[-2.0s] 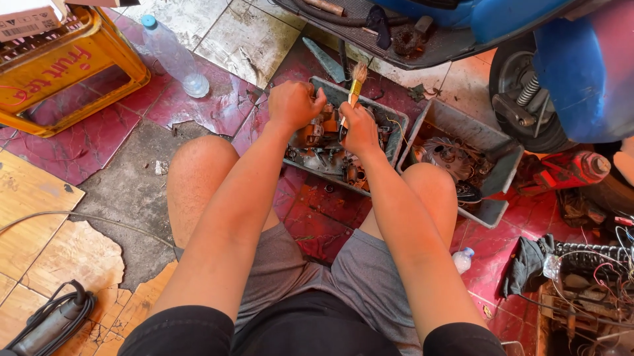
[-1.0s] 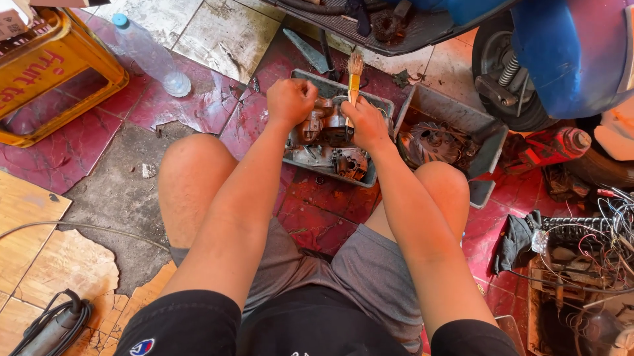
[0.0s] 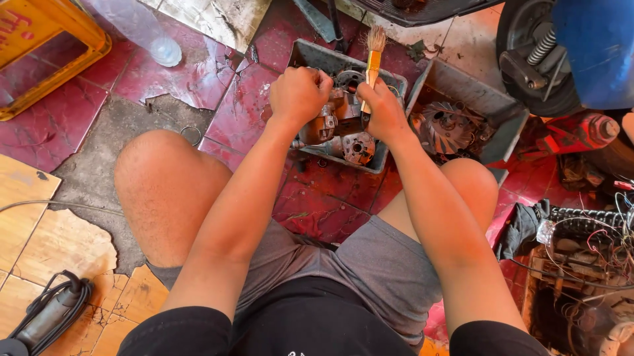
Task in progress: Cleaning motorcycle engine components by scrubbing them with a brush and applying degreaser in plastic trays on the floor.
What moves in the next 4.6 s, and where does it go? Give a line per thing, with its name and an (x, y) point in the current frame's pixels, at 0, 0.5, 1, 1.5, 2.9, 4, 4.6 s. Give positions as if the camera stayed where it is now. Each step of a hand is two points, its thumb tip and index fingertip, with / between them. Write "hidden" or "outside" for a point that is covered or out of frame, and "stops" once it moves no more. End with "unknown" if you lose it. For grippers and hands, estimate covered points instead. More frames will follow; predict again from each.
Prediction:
yellow-handled paintbrush: (372, 67) (340, 79) (367, 77) (362, 89) (374, 104) (368, 101) (364, 116)
metal engine crankcase with flywheel: (335, 115) (315, 116) (337, 117) (336, 124) (347, 121) (342, 118) (340, 125)
left hand: (318, 75)/(311, 98) (305, 78)/(298, 88) (325, 80)/(317, 93) (323, 90)/(316, 103) stops
right hand: (362, 113)/(363, 103) (344, 123)/(332, 111) (364, 110)/(359, 110) (363, 118)/(355, 118) (379, 98)/(376, 102) (373, 103)/(364, 105) (370, 113)/(363, 122)

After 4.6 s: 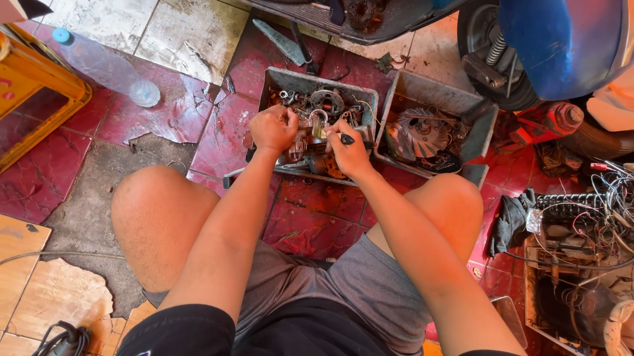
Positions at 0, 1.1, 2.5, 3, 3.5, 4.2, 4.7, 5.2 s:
yellow-handled paintbrush: (329, 131) (338, 118) (333, 116) (341, 105) (335, 108) (338, 118) (372, 107) (342, 131)
left hand: (290, 111)/(285, 122) (290, 110)/(287, 121) (290, 110)/(286, 121) (292, 109)/(287, 118) (291, 105)/(288, 115) (309, 109)/(299, 119) (308, 103)/(297, 115) (296, 87)/(287, 94)
right hand: (334, 127)/(329, 136) (343, 112)/(336, 113) (339, 108)/(331, 110) (342, 103)/(335, 110) (338, 136)/(333, 128) (344, 142)/(337, 132) (373, 106)/(363, 99) (351, 130)/(347, 131)

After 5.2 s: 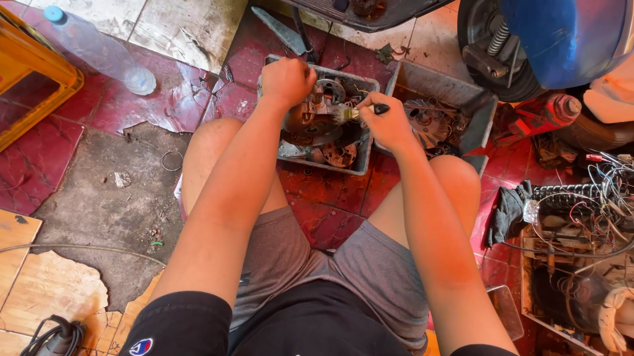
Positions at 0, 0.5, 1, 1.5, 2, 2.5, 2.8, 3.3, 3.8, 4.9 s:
yellow-handled paintbrush: (357, 113) (367, 139) (325, 158) (326, 152) (334, 147) (327, 148) (336, 155) (339, 155) (319, 154) (329, 141)
right hand: (365, 112)/(361, 113) (369, 144)/(369, 137) (328, 163)/(330, 154) (328, 150)/(323, 148) (333, 145)/(330, 142) (324, 146)/(321, 143) (337, 152)/(331, 146) (337, 150)/(339, 144) (317, 154)/(315, 147) (331, 139)/(326, 132)

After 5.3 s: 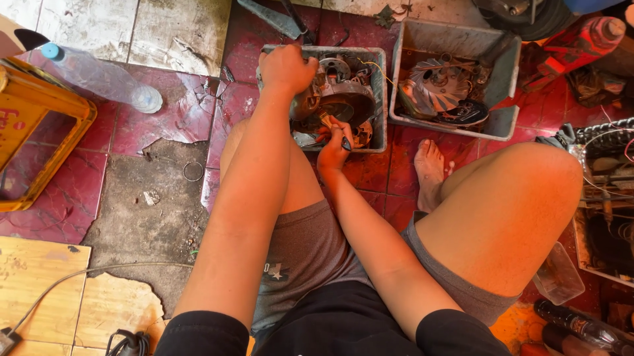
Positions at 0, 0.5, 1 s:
yellow-handled paintbrush: (333, 128) (311, 127) (345, 135)
right hand: (337, 128)/(329, 119) (330, 129)/(320, 122) (347, 128)/(343, 125)

